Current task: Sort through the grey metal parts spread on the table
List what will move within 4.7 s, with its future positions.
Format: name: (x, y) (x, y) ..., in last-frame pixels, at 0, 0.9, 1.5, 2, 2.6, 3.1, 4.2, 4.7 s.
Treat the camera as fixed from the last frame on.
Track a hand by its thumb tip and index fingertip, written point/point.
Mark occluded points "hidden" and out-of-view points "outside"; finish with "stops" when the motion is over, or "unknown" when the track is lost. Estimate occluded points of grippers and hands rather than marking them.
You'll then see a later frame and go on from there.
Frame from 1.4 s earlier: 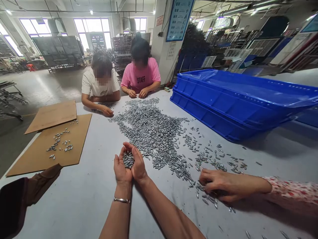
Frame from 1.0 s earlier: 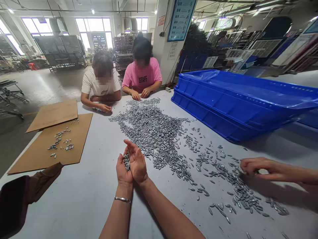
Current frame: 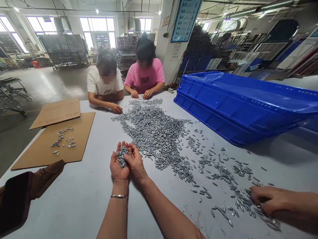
handful of grey metal parts: (122, 157) (124, 157) (128, 158) (127, 157) (128, 158) stops
left hand: (116, 151)/(119, 143) (115, 151)/(120, 143) (124, 151)/(123, 143) (113, 150)/(121, 143) (120, 150)/(119, 143) (118, 151)/(123, 143) (117, 154)/(124, 147) (118, 155)/(124, 147)
right hand: (126, 155)/(130, 144) (135, 148)/(130, 147) (136, 148)/(131, 147) (136, 148)/(131, 146) (135, 148)/(129, 147) (134, 149)/(128, 148) (144, 144)/(132, 141) (145, 144)/(134, 141)

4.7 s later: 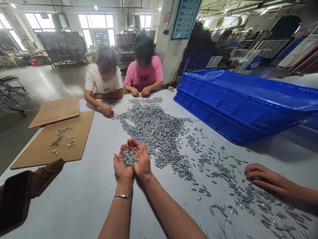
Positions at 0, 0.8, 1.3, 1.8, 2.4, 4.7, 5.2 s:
right hand: (144, 143)/(133, 140) (150, 142)/(142, 141) (140, 145)/(133, 145) (135, 148)/(132, 147) (131, 150)/(127, 147) (304, 57)/(288, 64) unknown

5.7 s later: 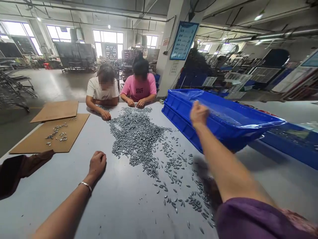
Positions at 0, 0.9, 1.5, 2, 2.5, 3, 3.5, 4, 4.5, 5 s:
handful of grey metal parts: hidden hidden (109, 156) (107, 158) (106, 159) (101, 156) stops
left hand: (105, 156)/(106, 157) (101, 156)/(102, 157) (103, 152)/(109, 150) unknown
right hand: (193, 100)/(190, 112) (129, 149)/(129, 150) (112, 146)/(111, 149) (99, 151)/(98, 154) unknown

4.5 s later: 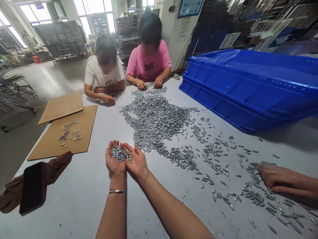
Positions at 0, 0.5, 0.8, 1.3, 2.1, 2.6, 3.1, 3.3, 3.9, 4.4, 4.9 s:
left hand: (107, 148)/(111, 143) (105, 150)/(111, 142) (105, 151)/(110, 142) (104, 150)/(110, 140) (105, 148)/(112, 140) (112, 147)/(112, 140) (109, 147)/(111, 140) (116, 148)/(112, 141) (103, 148)/(112, 139) (99, 150)/(111, 139) (101, 151)/(114, 138)

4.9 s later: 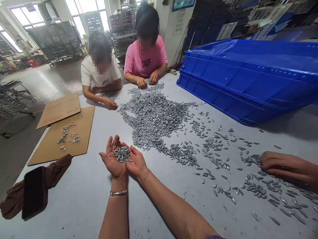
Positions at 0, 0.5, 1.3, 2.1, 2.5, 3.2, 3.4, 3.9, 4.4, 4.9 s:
handful of grey metal parts: (122, 155) (124, 154) (127, 154) (129, 151) (130, 149) (134, 147) stops
left hand: (99, 153)/(111, 138) (98, 153)/(112, 138) (103, 153)/(115, 137) (108, 149)/(116, 143) (113, 149)/(119, 142) (131, 146)/(128, 142) (135, 147)/(134, 144) (133, 150)/(136, 146) (132, 151)/(134, 148) (132, 151)/(134, 150)
right hand: (129, 146)/(123, 143) (129, 146)/(122, 143) (128, 145)/(124, 142) (133, 143)/(127, 139) (136, 139)/(128, 136) (138, 139)/(131, 137) (138, 140)/(131, 137) (139, 138)/(132, 136) (137, 139)/(130, 138) (136, 140)/(129, 139)

